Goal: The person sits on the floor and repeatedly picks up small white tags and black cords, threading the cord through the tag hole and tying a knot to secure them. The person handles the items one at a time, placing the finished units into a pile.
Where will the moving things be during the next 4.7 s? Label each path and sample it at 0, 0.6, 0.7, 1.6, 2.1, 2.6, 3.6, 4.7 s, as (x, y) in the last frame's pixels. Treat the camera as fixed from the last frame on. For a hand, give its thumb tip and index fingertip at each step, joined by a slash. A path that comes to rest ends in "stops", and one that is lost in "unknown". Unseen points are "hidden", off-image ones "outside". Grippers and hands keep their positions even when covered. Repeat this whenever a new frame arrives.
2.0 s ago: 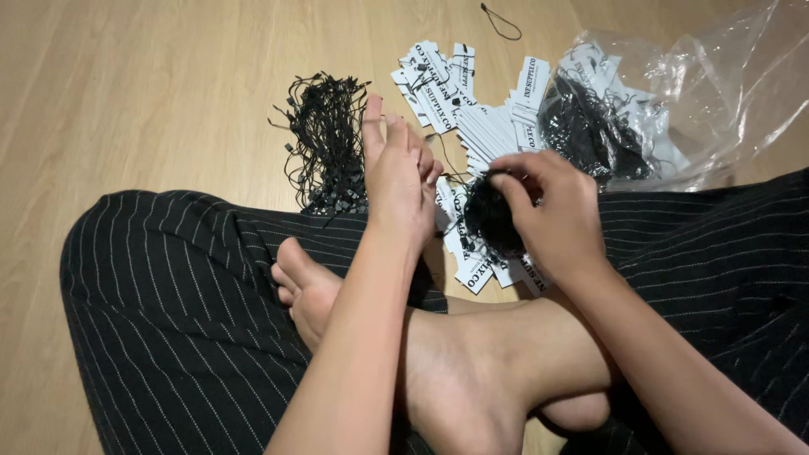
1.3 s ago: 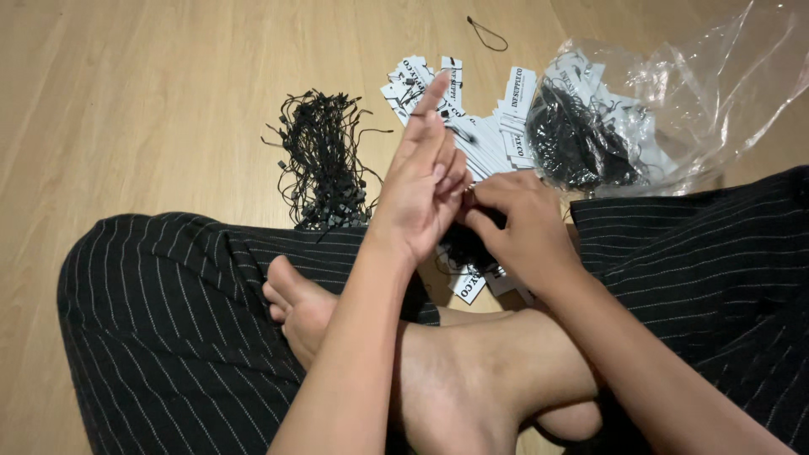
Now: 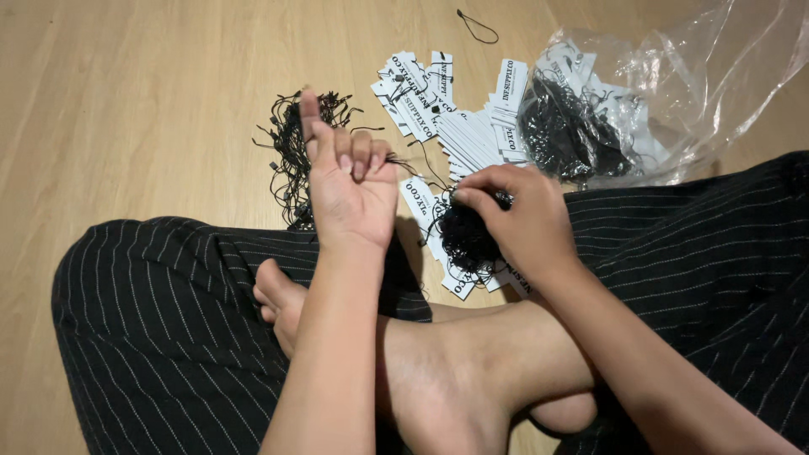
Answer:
small bundle of black cords: (387, 157) (423, 178) (422, 179) hidden hidden (433, 148) (349, 157) (350, 158)
left hand: (311, 121)/(309, 88) (386, 127)/(405, 95) (376, 134)/(390, 105) (354, 173)/(308, 132) (396, 151)/(419, 144) (471, 140)/(491, 130) (347, 111)/(359, 106) (352, 122)/(363, 119)
right hand: (456, 190)/(458, 186) (434, 188)/(431, 214) (446, 177)/(443, 210) (496, 171)/(487, 161) (467, 202)/(471, 195) (484, 146)/(488, 149) (475, 174)/(477, 170) (497, 166)/(503, 164)

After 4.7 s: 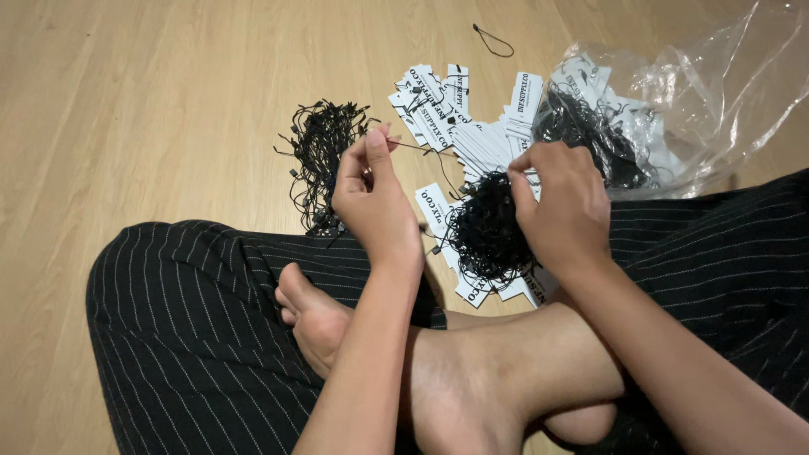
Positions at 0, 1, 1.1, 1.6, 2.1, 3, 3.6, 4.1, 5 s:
tangled ball of black cords: (494, 229) (495, 236) (493, 237) (488, 235) (494, 225) (497, 224) (496, 221) (493, 217) (509, 219)
small bundle of black cords: (372, 167) hidden hidden hidden hidden (444, 192) (431, 170) (435, 166) (442, 160)
left hand: (375, 132)/(386, 130) (496, 152)/(509, 152) (490, 152)/(504, 154) (397, 164)/(394, 155) (404, 160)/(413, 137) (468, 183)/(488, 179) (478, 174)/(477, 175) (464, 162)/(456, 178) (453, 145)/(470, 136)
right hand: (514, 176)/(520, 175) (476, 201)/(483, 193) (480, 198)/(476, 181) (456, 206)/(458, 185) (515, 173)/(511, 167) (483, 188)/(484, 181) (484, 190)/(482, 176) (503, 184)/(507, 166) (481, 180)/(478, 170)

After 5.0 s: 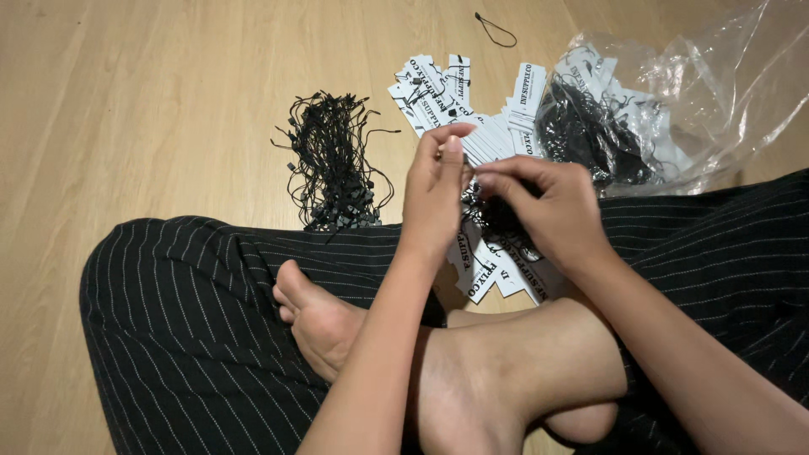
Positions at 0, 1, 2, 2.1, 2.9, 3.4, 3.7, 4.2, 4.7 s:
tangled ball of black cords: (511, 216) (517, 209) (505, 213) (510, 213) (527, 224) (519, 220) stops
small bundle of black cords: (442, 155) (413, 169) hidden hidden hidden (441, 183) (440, 178) (438, 171) (436, 164)
left hand: (453, 140)/(471, 131) (398, 123)/(405, 118) (469, 156)/(481, 163) (419, 152)/(441, 142) (535, 183)/(528, 194) (498, 157)/(511, 168) (517, 182)/(515, 151) (521, 169)/(525, 177) (443, 139)/(458, 137)
right hand: (482, 177)/(479, 166) (567, 124)/(550, 122) (473, 179)/(466, 165) (473, 177)/(467, 156) (550, 132)/(545, 113) (561, 135)/(570, 114) (555, 142)/(555, 118) (547, 147)/(543, 118) (542, 145)/(542, 117)

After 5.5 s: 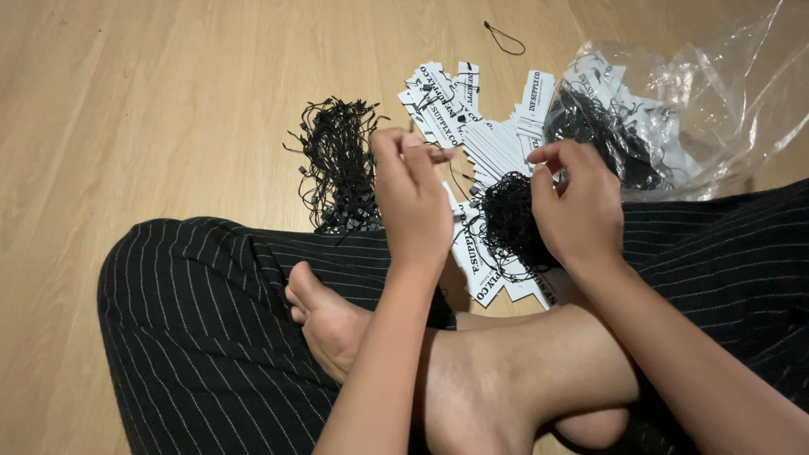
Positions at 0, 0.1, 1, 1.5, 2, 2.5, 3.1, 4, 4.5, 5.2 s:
small bundle of black cords: (407, 154) (405, 155) (384, 162) (435, 177) (416, 172) (407, 174) (396, 177) hidden hidden (437, 193)
left hand: (406, 138)/(426, 143) (416, 139)/(428, 145) (381, 160)/(392, 163) (471, 150)/(473, 136) (442, 133)/(459, 121) (480, 147)/(484, 139) (365, 133)/(396, 123) (409, 150)/(437, 147) (442, 178)/(451, 163) (479, 150)/(500, 128)
right hand: (541, 167)/(533, 164) (546, 172)/(537, 168) (480, 193)/(485, 194) (493, 164)/(496, 146) (548, 27)/(554, 45) (487, 141)/(489, 141) (475, 211)/(475, 192) (487, 215)/(490, 211) (488, 194)/(494, 192) (533, 59)/(532, 48)

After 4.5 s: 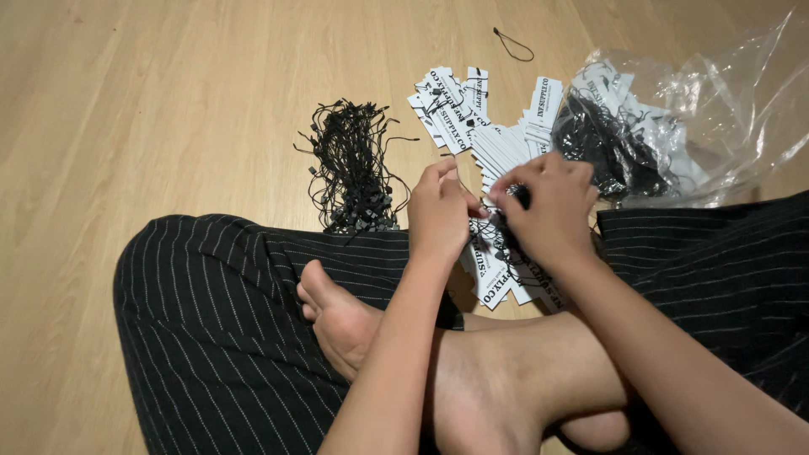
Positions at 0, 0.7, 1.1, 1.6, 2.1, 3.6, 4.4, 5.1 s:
left hand: (452, 181)/(460, 167) (490, 154)/(512, 134) (491, 157)/(510, 140) (419, 171)/(418, 148) (451, 172)/(475, 153) (490, 172)/(508, 135) (426, 169)/(436, 143) (496, 152)/(516, 164)
right hand: (496, 198)/(501, 196) (548, 67)/(547, 56) (502, 133)/(499, 119) (503, 227)/(496, 220) (495, 216)/(503, 210) (527, 167)/(530, 146) (493, 205)/(501, 212) (503, 162)/(516, 135)

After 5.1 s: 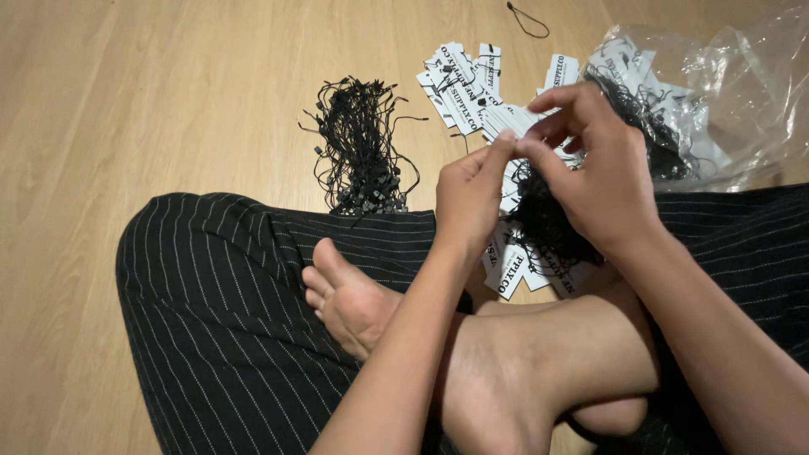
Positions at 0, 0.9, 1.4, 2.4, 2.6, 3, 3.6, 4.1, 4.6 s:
tangled ball of black cords: (560, 214) (559, 220) (560, 212) (537, 214) stops
small bundle of black cords: hidden (465, 170) (452, 155) (438, 163) (446, 160) (478, 177) (464, 176) (442, 86) (390, 108)
left hand: (512, 131)/(531, 145) (449, 129)/(466, 127) (444, 127)/(455, 135) (471, 160)/(471, 173) (475, 144)/(498, 167) (477, 142)/(488, 144) (448, 139)/(459, 136) (421, 6)/(445, 5) (352, 51)/(361, 46)
right hand: (519, 142)/(534, 113) (531, 153)/(510, 160) (558, 128)/(543, 147) (628, 91)/(610, 93) (644, 53)/(632, 52) (531, 85)/(490, 110) (512, 189)/(495, 190) (455, 131)/(429, 157) (420, 126)/(409, 149)

